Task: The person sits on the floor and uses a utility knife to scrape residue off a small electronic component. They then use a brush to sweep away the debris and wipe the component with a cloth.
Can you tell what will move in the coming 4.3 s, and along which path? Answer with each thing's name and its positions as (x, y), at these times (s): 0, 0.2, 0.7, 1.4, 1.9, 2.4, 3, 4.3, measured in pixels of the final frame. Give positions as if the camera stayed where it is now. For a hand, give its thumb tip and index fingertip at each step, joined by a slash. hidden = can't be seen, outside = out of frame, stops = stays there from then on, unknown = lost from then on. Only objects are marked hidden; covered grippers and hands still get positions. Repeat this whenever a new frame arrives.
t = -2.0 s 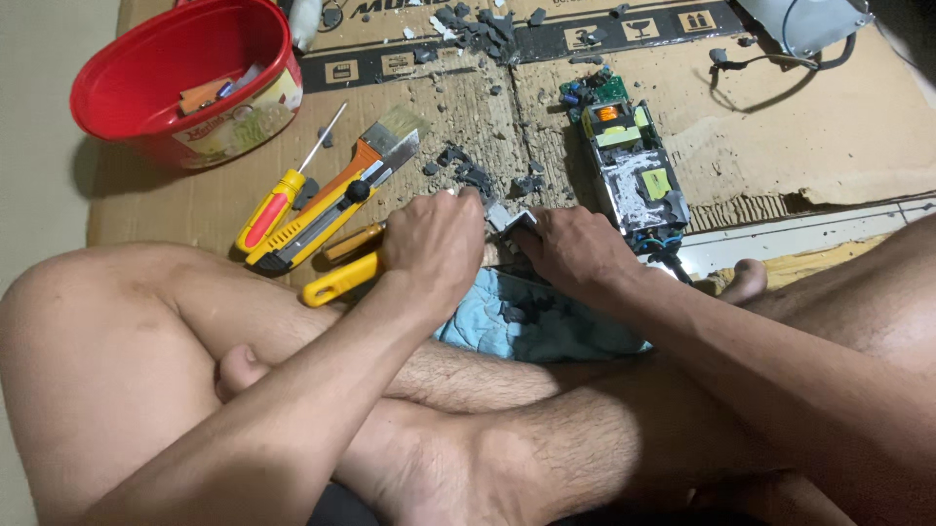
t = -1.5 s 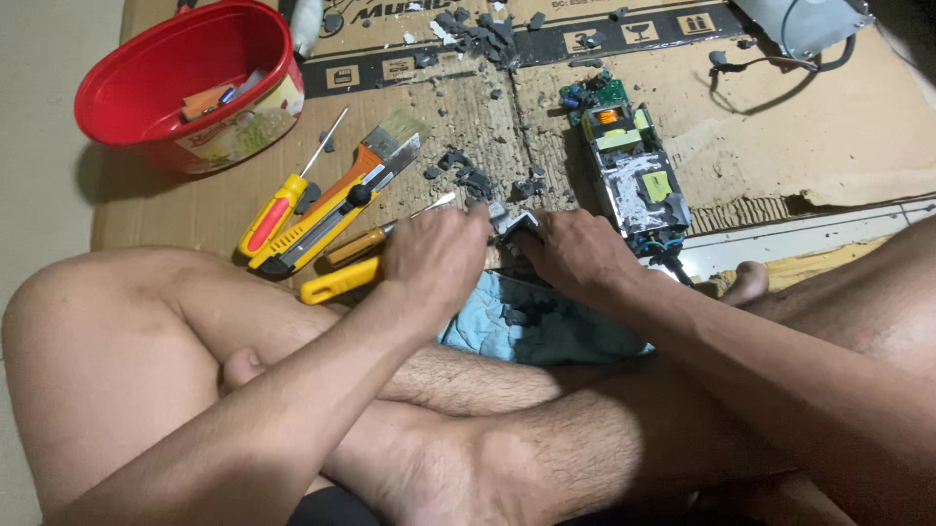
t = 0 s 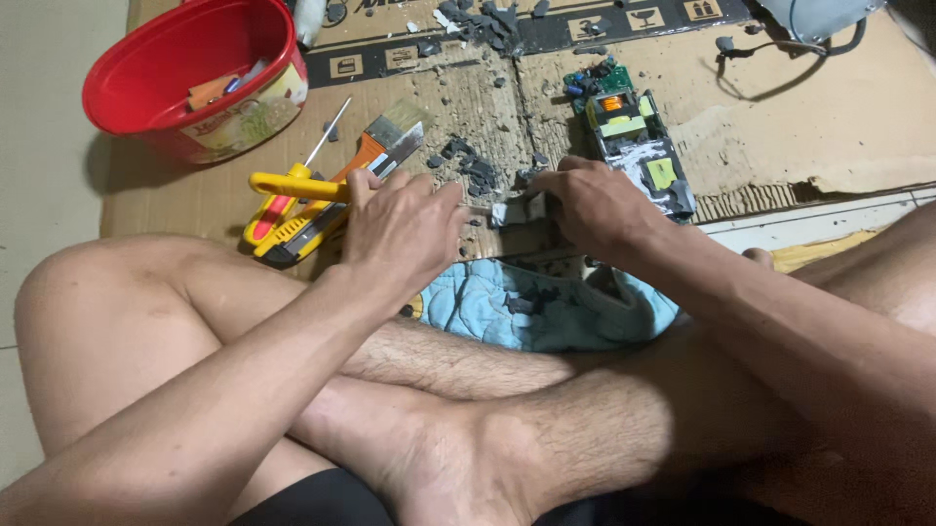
yellow-handled scraping knife: (333, 191) (334, 196) (336, 206) (343, 206) (349, 210) (343, 213) (347, 213) (332, 221)
left hand: (456, 213)/(454, 211) (466, 212)/(455, 216) (470, 220)/(456, 221) (473, 226)/(462, 236) (482, 221)/(466, 230) (473, 210)/(458, 224) (478, 214)/(465, 227) (462, 213)/(447, 222)
right hand: (560, 210)/(535, 195) (549, 224)/(532, 192) (510, 236)/(533, 195) (509, 225)/(535, 190) (510, 226)/(532, 190) (510, 223)/(532, 189) stops

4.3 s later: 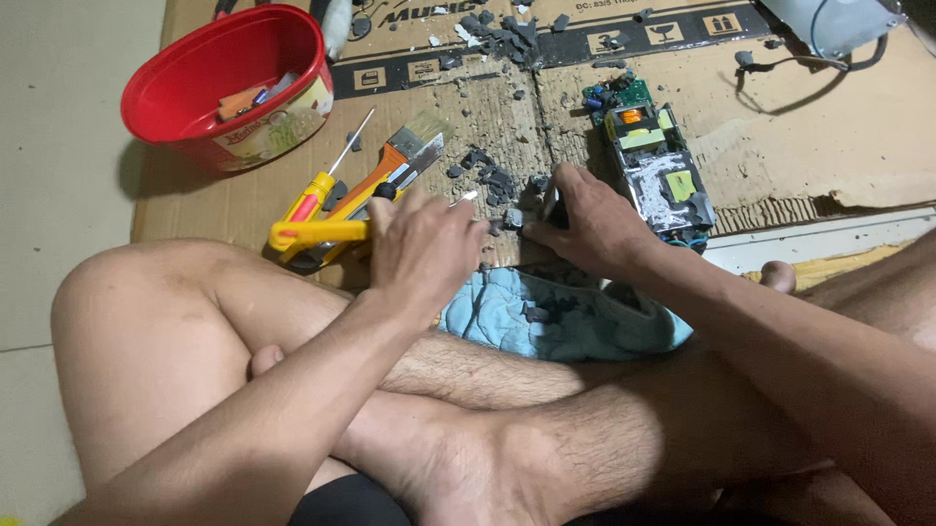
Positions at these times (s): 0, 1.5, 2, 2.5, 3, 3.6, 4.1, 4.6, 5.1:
yellow-handled scraping knife: (354, 231) (367, 223) (367, 220) (368, 223) (365, 244) (367, 257) (365, 251) stops
small metal electronic component: (548, 206) (543, 220) (544, 220) (541, 219) (544, 216) (533, 230) stops
right hand: (526, 230)/(554, 199) (529, 237)/(541, 207) (530, 241)/(540, 208) (527, 240)/(537, 206) (527, 239)/(552, 206) (524, 245)/(546, 215) (518, 252)/(543, 217) stops

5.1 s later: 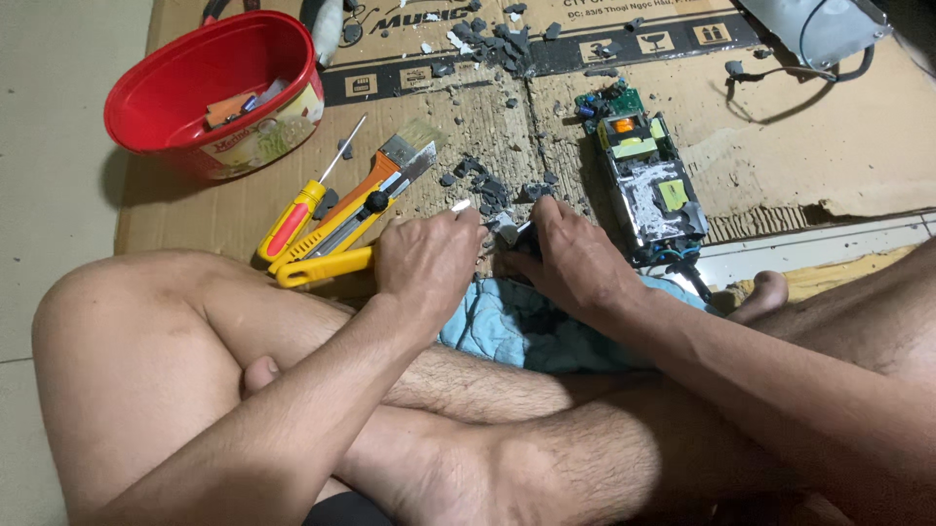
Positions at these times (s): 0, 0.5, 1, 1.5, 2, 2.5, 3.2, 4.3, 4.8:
yellow-handled scraping knife: (358, 259) (357, 256) (341, 240) (336, 249) (343, 252) (350, 254) (346, 255) (350, 210) (350, 215)
left hand: (473, 229)/(462, 234) (476, 229)/(462, 238) (470, 221)/(453, 226) (466, 227)/(449, 232) (476, 239)/(458, 244) (482, 247)/(469, 253) (479, 234)/(464, 243) (482, 239)/(468, 241) (487, 238)/(468, 239)
right hand: (509, 258)/(538, 227) (506, 256)/(531, 222) (520, 252)/(534, 226) (518, 254)/(520, 234) (516, 250)/(525, 215) stops

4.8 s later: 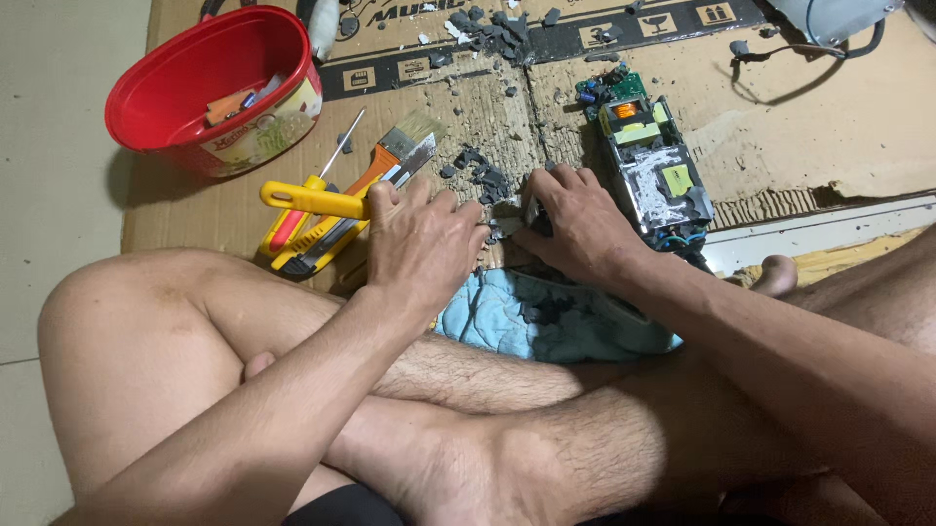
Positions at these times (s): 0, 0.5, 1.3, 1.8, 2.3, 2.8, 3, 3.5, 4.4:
yellow-handled scraping knife: (350, 207) (351, 211) (348, 217) (349, 220) (349, 218) (348, 220) (347, 218) (349, 219) (351, 254)
left hand: (487, 228)/(469, 229) (490, 228)/(468, 225) (483, 226)/(464, 229) (485, 228)/(468, 235) (484, 225)/(465, 232) (481, 224)/(464, 230) (479, 217)/(463, 225) (480, 220)/(461, 230) (465, 218)/(461, 223)
right hand: (514, 237)/(531, 205) (516, 235)/(530, 203) (516, 234)/(530, 202) (515, 237)/(528, 204) (514, 234)/(530, 204) (518, 234)/(532, 201) (517, 237)/(531, 202) (514, 238)/(527, 207) (531, 248)/(553, 216)

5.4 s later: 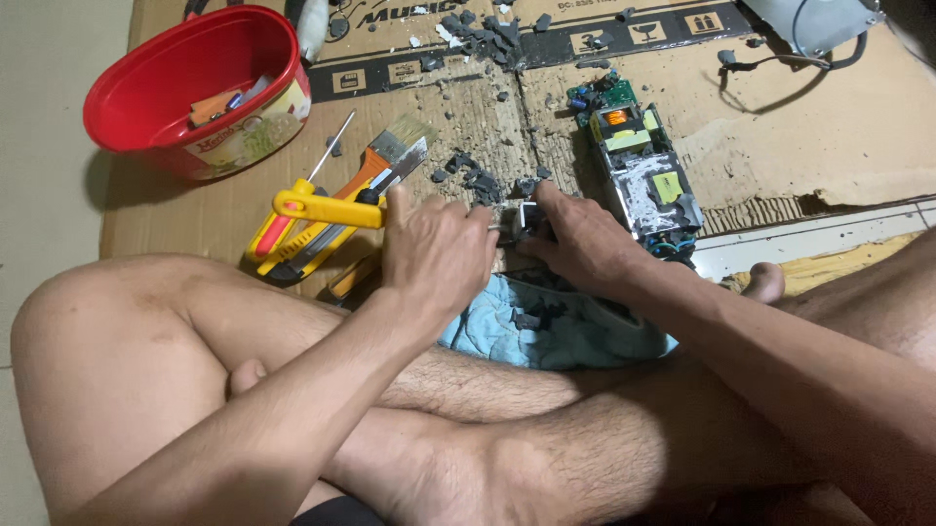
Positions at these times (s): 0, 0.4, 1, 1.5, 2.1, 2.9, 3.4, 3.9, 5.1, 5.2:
yellow-handled scraping knife: (367, 216) (367, 223) (384, 224) (384, 217) (379, 218) (375, 233) (372, 236) (375, 249) (381, 295) (377, 295)
left hand: (491, 232)/(476, 231) (491, 238)/(476, 236) (485, 230)/(472, 246) (477, 219)/(478, 230) (487, 224)/(472, 224) (497, 228)/(478, 228) (489, 242)/(473, 241) (479, 238)/(472, 240) (476, 262)/(473, 262) (479, 266)/(478, 267)

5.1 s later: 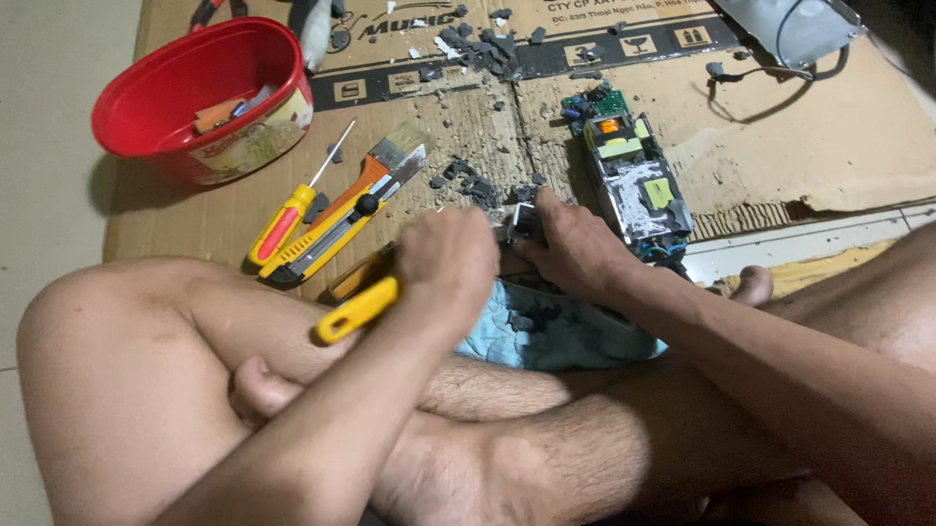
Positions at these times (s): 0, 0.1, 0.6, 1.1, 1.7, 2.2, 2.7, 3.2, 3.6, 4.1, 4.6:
yellow-handled scraping knife: (380, 297) (377, 297) (385, 298) (369, 292) (368, 286) (369, 263) (373, 290) (336, 224) (332, 227) (336, 269) (350, 258)
left hand: (473, 264)/(471, 265) (476, 268)/(476, 270) (472, 262)/(476, 264) (460, 259)/(463, 265) (452, 255)/(456, 257) (471, 258)/(468, 260) (474, 254)/(473, 269) (451, 221)/(450, 222) (454, 230)/(443, 237) (434, 240)/(437, 244) (443, 234)/(453, 238)
right hand: (521, 250)/(538, 222) (523, 250)/(542, 222) (521, 248)/(540, 220) (518, 249)/(542, 223) (523, 248)/(540, 221) (527, 247)/(534, 221) (522, 247)/(530, 221) (525, 247)/(533, 217) (499, 259)/(530, 221) (484, 254)/(545, 242) (490, 252)/(523, 221)

